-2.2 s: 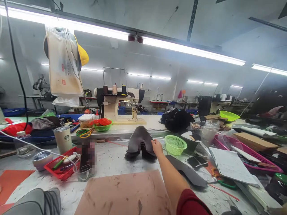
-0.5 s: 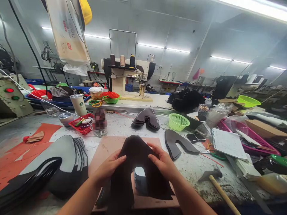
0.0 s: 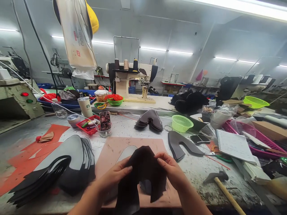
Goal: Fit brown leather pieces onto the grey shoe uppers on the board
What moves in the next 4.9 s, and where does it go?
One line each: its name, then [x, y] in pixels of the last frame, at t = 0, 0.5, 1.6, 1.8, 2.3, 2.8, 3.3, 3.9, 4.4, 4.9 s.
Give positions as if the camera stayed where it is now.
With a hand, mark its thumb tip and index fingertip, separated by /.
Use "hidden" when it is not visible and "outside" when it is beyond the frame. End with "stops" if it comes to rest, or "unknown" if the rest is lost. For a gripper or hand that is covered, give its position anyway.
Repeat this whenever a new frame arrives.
brown U-shaped leather piece: [143, 165] [145, 167] [139, 148] [138, 152] [133, 156] [132, 156] [137, 158] [143, 162] [136, 156] [135, 168]
left hand: [132, 167]/[137, 156] [134, 170]/[141, 164] [131, 146]/[134, 146] [130, 152]/[130, 144] [124, 159]/[126, 154] [124, 159]/[126, 154] [132, 158]/[135, 154] [143, 164]/[142, 151] [139, 166]/[138, 150] [133, 159]/[130, 152]
right hand: [158, 160]/[156, 159] [159, 167]/[155, 165] [148, 155]/[144, 146] [148, 158]/[145, 144] [141, 161]/[137, 154] [141, 161]/[138, 154] [141, 161]/[138, 155] [156, 179]/[154, 179] [140, 169]/[138, 157] [150, 176]/[143, 170]

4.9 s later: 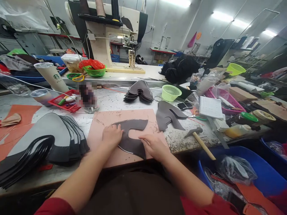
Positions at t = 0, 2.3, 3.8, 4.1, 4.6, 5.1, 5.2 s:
brown U-shaped leather piece: [126, 137] [139, 85] stops
grey and black shoe upper: [48, 126] hidden [136, 140] hidden hidden hidden hidden
brown U-shaped leather piece: [166, 108] [162, 112] [128, 127] [124, 129] [124, 129] [132, 131] [134, 132]
right hand: [141, 141]/[134, 138] [161, 113]/[165, 109] [138, 125]/[133, 123] [133, 130]/[127, 125] [132, 130]/[127, 126] [136, 132]/[133, 129] [139, 135]/[136, 133]

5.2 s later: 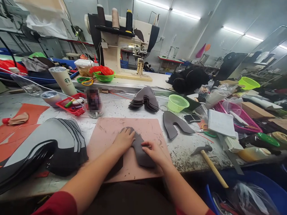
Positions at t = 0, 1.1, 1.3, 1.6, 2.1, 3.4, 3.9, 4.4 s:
brown U-shaped leather piece: [137, 143] [136, 143] [129, 139] [128, 139] [124, 140] [142, 90] [145, 93] [145, 93]
grey and black shoe upper: [52, 131] [52, 131] [52, 131] [52, 131] [52, 131] [52, 131] [92, 132] [118, 132]
left hand: [133, 137]/[135, 132] [133, 139]/[133, 133] [127, 135]/[131, 132] [126, 136]/[130, 132] [125, 152]/[124, 140] unknown
right hand: [143, 148]/[140, 144] [146, 159]/[140, 158] [130, 146]/[129, 135] [128, 145]/[129, 136] [123, 136]/[124, 127] [151, 93]/[149, 92] [166, 105]/[165, 103] [175, 118]/[174, 119]

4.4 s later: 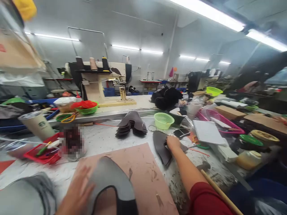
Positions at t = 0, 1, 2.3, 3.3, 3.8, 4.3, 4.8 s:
grey and black shoe upper: [109, 173] [117, 181] [122, 182] hidden hidden hidden hidden
brown U-shaped leather piece: [161, 142] [164, 147] [145, 166] [110, 196] [110, 190] [111, 188] [125, 192]
left hand: [99, 188]/[100, 172] outside/[115, 194] outside/[120, 179] [101, 199]/[103, 185] [100, 194]/[105, 184] [104, 190]/[108, 185] [127, 187]/[124, 171]
right hand: [168, 140]/[167, 140] [173, 145]/[173, 146] [160, 164]/[151, 152] [123, 188]/[117, 185] [123, 185]/[117, 179] [122, 183]/[117, 179] outside

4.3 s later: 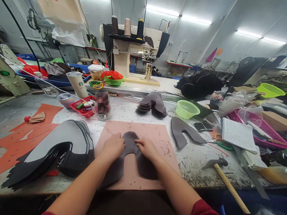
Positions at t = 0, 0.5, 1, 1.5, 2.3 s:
brown U-shaped leather piece: [130, 144] [142, 150] [143, 150] [136, 149] [124, 149]
left hand: [123, 144]/[126, 142] [141, 148]/[139, 137] [144, 164]/[139, 135] [133, 141]/[137, 137] [115, 192]/[124, 185]
right hand: [137, 144]/[133, 140] [153, 170]/[152, 170] [155, 172]/[147, 164] [146, 154]/[137, 148] [124, 151]/[125, 138]

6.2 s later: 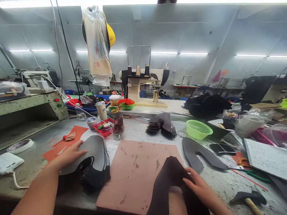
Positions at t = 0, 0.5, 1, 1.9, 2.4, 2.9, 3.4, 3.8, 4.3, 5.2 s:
grey and black shoe upper: hidden [152, 159] [162, 180] hidden hidden hidden hidden hidden hidden hidden
brown U-shaped leather piece: [173, 173] [196, 156] [151, 160] [148, 159] [153, 164] [161, 164] [161, 163] [156, 161] [149, 162] [152, 164]
right hand: [182, 176]/[180, 170] [200, 163]/[188, 148] [162, 160]/[154, 152] [156, 160]/[151, 154] [158, 160]/[153, 156] [176, 190]/[174, 189] [177, 193]/[166, 180] [171, 183]/[161, 182] [152, 166]/[151, 154] [179, 175]/[176, 166]

